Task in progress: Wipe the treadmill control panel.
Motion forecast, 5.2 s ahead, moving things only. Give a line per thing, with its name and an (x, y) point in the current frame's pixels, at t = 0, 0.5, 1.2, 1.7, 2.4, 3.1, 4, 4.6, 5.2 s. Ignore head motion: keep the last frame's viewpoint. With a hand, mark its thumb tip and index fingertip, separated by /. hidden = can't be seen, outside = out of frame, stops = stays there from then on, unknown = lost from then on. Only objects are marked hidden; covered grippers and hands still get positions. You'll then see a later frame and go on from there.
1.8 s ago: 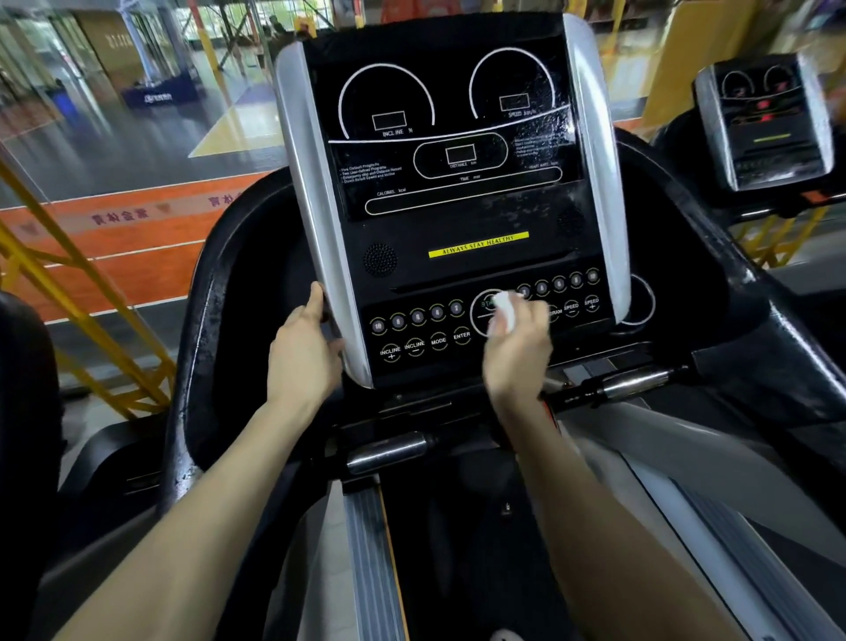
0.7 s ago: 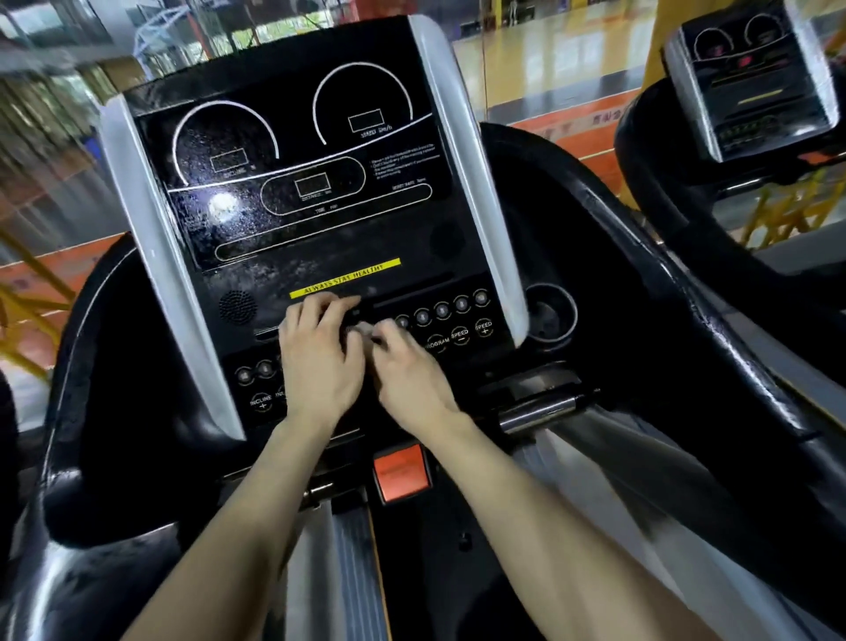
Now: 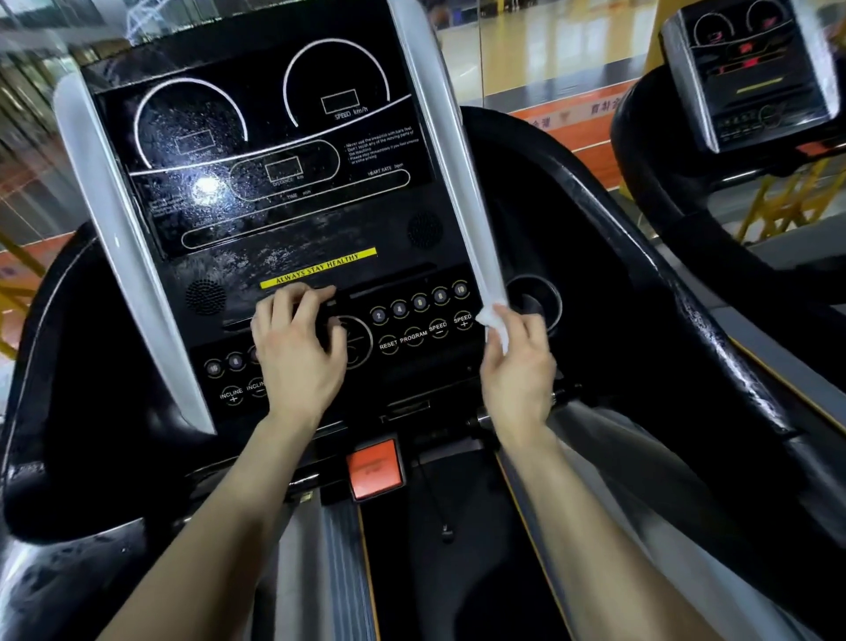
white cleaning wipe: (493, 324) (447, 345) (407, 407) (348, 437) (340, 438) (176, 420) (86, 138) (153, 364) (84, 376)
left hand: (329, 321)/(327, 292) (335, 329)/(326, 290) (357, 408)/(361, 382) (320, 438)/(322, 425) (338, 446)/(314, 430) (183, 434)/(170, 426) (81, 176)/(81, 122) (148, 384)/(140, 350) (116, 406)/(123, 379)
right hand: (497, 332)/(500, 306) (449, 353)/(448, 326) (418, 394)/(410, 385) (366, 427)/(333, 371) (354, 437)/(373, 420) (200, 399)/(185, 408) (189, 248)/(140, 198) (190, 247)/(139, 196) (130, 324)/(108, 275)

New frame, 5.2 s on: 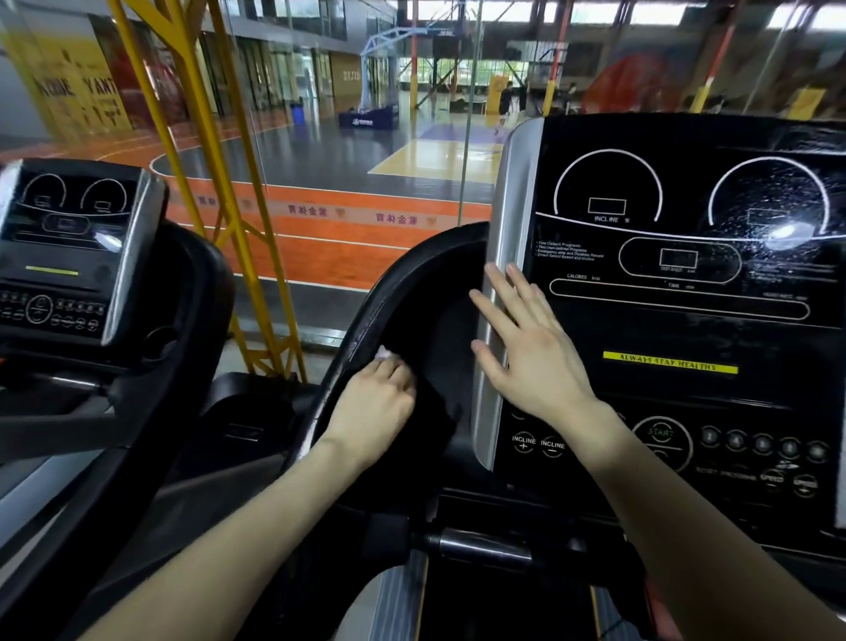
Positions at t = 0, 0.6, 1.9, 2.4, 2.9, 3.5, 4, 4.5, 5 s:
white cleaning wipe: (385, 354) (416, 374) (451, 323) (455, 373) (431, 458) (380, 453) (400, 461) (418, 468) (356, 457)
left hand: (401, 393)/(406, 369) (415, 421)/(422, 373) (437, 372)/(455, 337) (447, 412)/(461, 382) (426, 466)/(431, 452) (430, 507)/(421, 470) (416, 475)/(399, 458) (467, 503)/(460, 467) (401, 536)/(384, 479)
right hand: (478, 339)/(480, 289) (480, 339)/(481, 293) (494, 354)/(496, 291) stops

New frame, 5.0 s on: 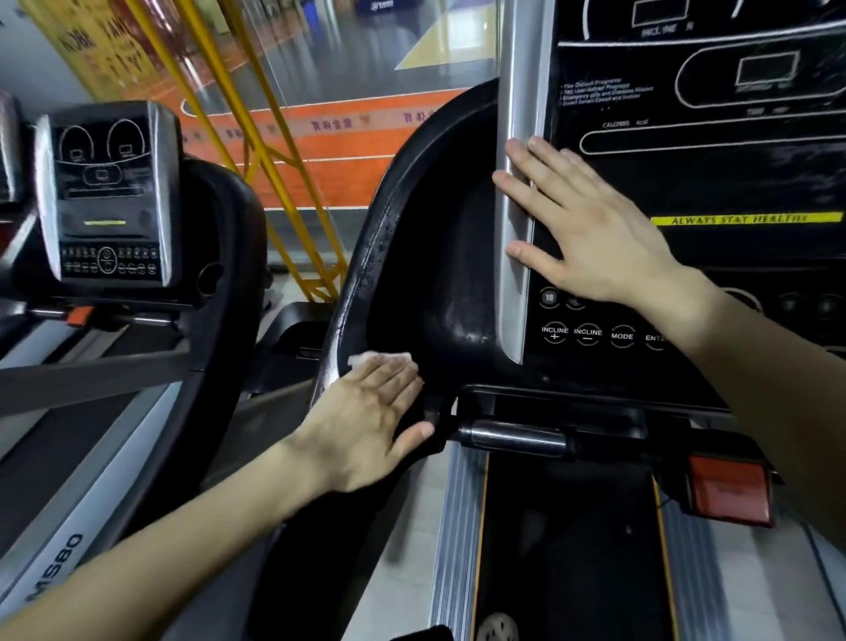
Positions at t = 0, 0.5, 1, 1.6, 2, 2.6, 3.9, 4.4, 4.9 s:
white cleaning wipe: (382, 361) (398, 337) (426, 345) (456, 353) (442, 337) (754, 373) outside outside hidden
left hand: (429, 429)/(414, 380) (413, 393)/(411, 354) (455, 344)/(447, 329) (447, 361)/(444, 345) (430, 330)/(432, 325) (730, 364)/(725, 335) outside outside outside
right hand: (513, 236)/(510, 161) (514, 235)/(512, 160) (511, 237)/(508, 161) (512, 238)/(508, 164) (538, 269)/(517, 237) (796, 353)/(789, 351) outside outside unknown

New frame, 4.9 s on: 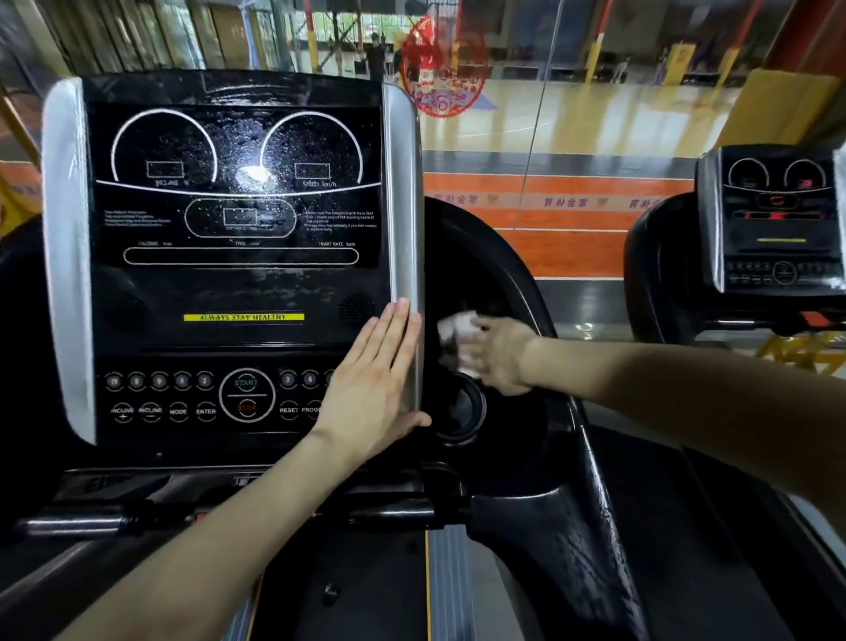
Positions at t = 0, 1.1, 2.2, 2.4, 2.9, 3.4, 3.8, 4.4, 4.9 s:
white cleaning wipe: hidden (465, 295) (507, 413) (482, 457) (477, 464) (368, 538) (389, 574) outside outside
left hand: (434, 421)/(409, 310) (436, 416)/(411, 312) (434, 411)/(409, 312) (432, 411)/(408, 311) (329, 467)/(335, 451) (290, 512)/(316, 484) (363, 546)/(372, 534) (401, 627)/(408, 625) outside

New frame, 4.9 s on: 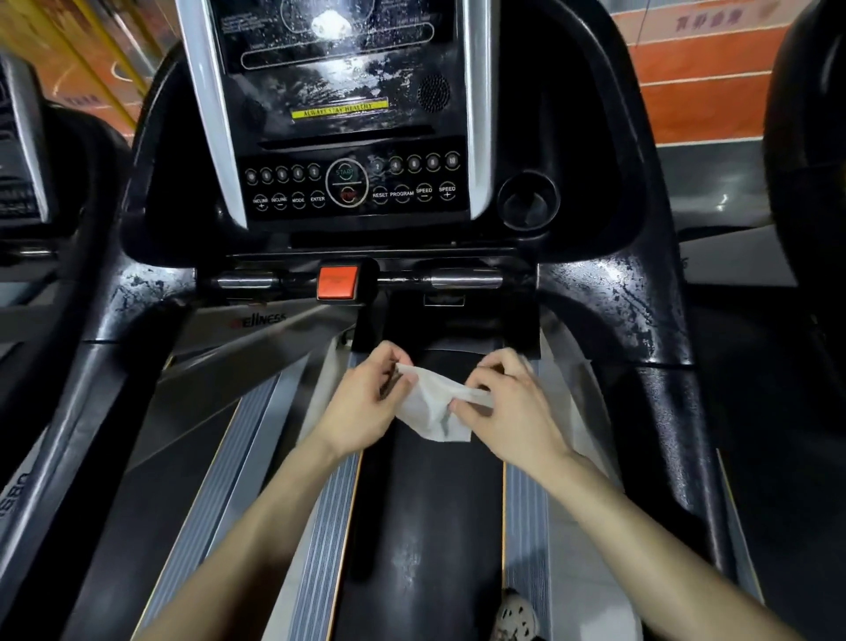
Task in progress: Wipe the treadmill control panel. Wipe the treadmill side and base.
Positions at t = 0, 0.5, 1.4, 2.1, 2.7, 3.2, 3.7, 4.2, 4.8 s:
white cleaning wipe: (436, 403) (375, 470) (391, 598) outside outside outside outside outside outside
left hand: (414, 371)/(408, 372) (344, 478)/(333, 457) (381, 587)/(387, 575) (451, 637)/(459, 624) outside outside outside outside outside
right hand: (455, 402)/(470, 401) (393, 453)/(385, 444) outside outside outside outside outside outside outside

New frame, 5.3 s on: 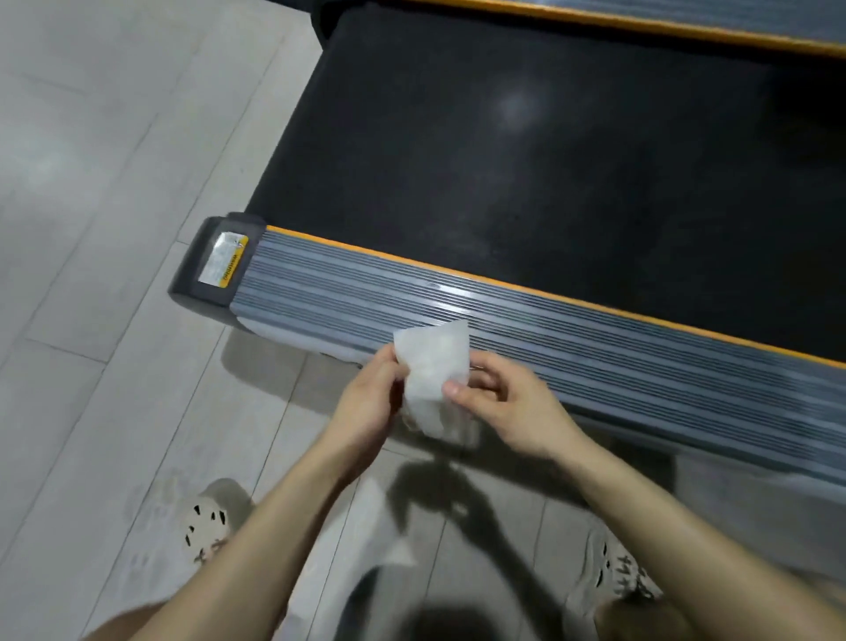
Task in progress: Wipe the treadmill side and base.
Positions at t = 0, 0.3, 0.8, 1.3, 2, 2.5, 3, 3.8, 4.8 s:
white cleaning wipe: (435, 377) (492, 387) (457, 324) (437, 306) (433, 328) (304, 278) (273, 271) (303, 283) (551, 376)
left hand: (409, 367)/(429, 351) (465, 363)/(464, 364) (371, 358)/(365, 329) (339, 389)/(337, 333) (287, 356)/(269, 292) (239, 359)/(248, 296) (207, 370)/(207, 311) (215, 355)/(214, 288) (328, 370)/(295, 324)
right hand: (444, 389)/(450, 363) (497, 381)/(498, 366) (447, 394)/(447, 343) (394, 343)/(408, 293) (411, 340)/(442, 289) (285, 293)/(301, 248) (253, 285)/(278, 238) (282, 298)/(307, 251) (516, 391)/(556, 333)

